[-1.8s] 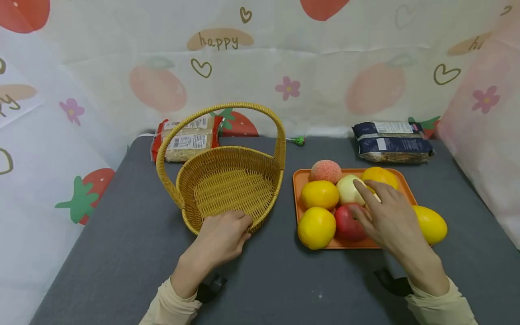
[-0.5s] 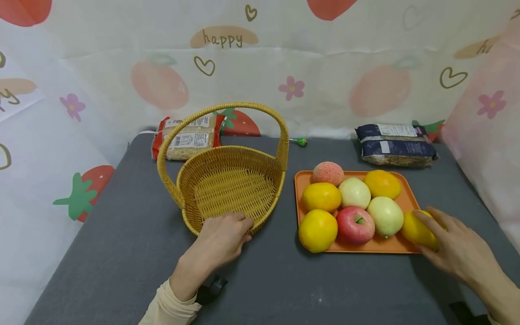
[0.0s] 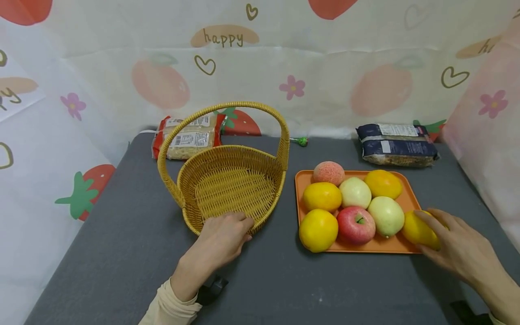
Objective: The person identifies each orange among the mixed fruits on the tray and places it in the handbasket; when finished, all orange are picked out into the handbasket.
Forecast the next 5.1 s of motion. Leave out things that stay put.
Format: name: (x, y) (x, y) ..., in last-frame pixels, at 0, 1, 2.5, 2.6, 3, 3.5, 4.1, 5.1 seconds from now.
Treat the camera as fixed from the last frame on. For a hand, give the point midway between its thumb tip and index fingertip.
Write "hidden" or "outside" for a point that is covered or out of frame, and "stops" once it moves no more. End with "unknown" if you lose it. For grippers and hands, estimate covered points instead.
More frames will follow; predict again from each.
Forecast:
orange: (422, 228) (393, 190) (269, 169) (267, 168) (256, 168) (259, 174) (257, 179) (257, 180)
right hand: (403, 228) (380, 192) (265, 173) (262, 172) (251, 171) (252, 176) stops

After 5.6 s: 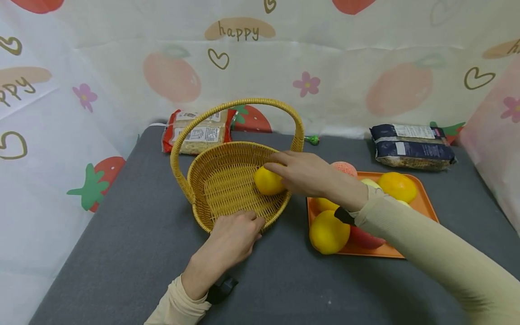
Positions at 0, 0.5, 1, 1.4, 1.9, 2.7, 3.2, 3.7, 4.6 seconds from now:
orange: (397, 188) (397, 188) (397, 188) (397, 188) (395, 187) (395, 186) (395, 186) (396, 186) (390, 163)
right hand: (270, 173) (330, 161) (375, 174) (377, 184) (374, 183) (375, 183) (375, 183) (374, 184) (373, 163)

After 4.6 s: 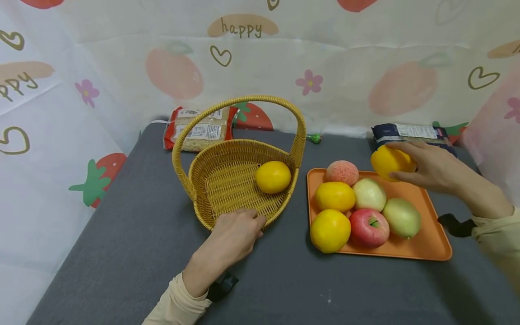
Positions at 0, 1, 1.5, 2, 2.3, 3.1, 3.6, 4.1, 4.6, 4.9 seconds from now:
orange: (392, 162) (298, 162) (266, 157) (248, 154) (244, 151) (239, 152) (233, 204) stops
right hand: (375, 162) (290, 166) (259, 163) (242, 159) (238, 156) (233, 158) (237, 178) (235, 183) (234, 182) (228, 187)

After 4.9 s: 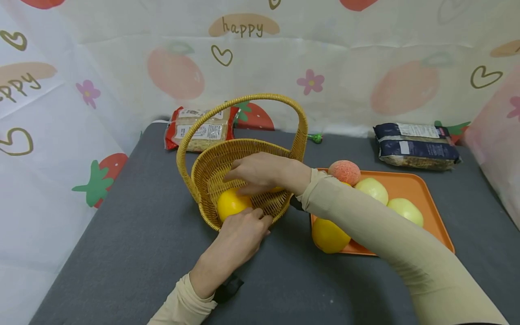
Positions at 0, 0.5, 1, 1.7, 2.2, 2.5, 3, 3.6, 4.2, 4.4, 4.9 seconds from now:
orange: (331, 235) (331, 235) (331, 235) (331, 235) (331, 235) (331, 235) (331, 235) (332, 232) (332, 232) (333, 230) (334, 215)
right hand: (229, 187) (222, 192) (241, 181) (318, 184) (337, 206) (331, 219) (326, 236) (323, 232) (324, 233) (325, 230) (326, 214)

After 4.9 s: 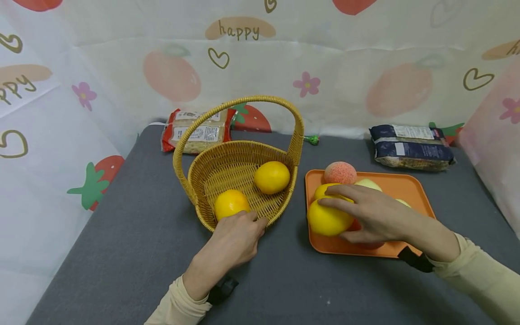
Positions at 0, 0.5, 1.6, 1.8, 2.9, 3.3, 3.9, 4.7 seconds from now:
orange: (330, 216) (313, 189) (261, 156) (252, 153) (238, 151) (238, 157) (240, 168) (243, 165)
right hand: (323, 215) (307, 191) (255, 165) (245, 161) (230, 153) (230, 158) (233, 166) (239, 163)

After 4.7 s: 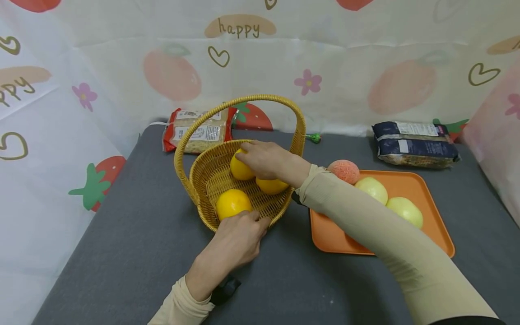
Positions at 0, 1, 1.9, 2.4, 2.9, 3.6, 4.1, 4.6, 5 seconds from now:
orange: (332, 201) (332, 201) (332, 201) (332, 201) (332, 199) (332, 199) (332, 198) (324, 177) (295, 164)
right hand: (241, 162) (241, 163) (281, 174) (310, 194) (314, 202) (316, 201) (315, 200) (307, 179) (281, 168)

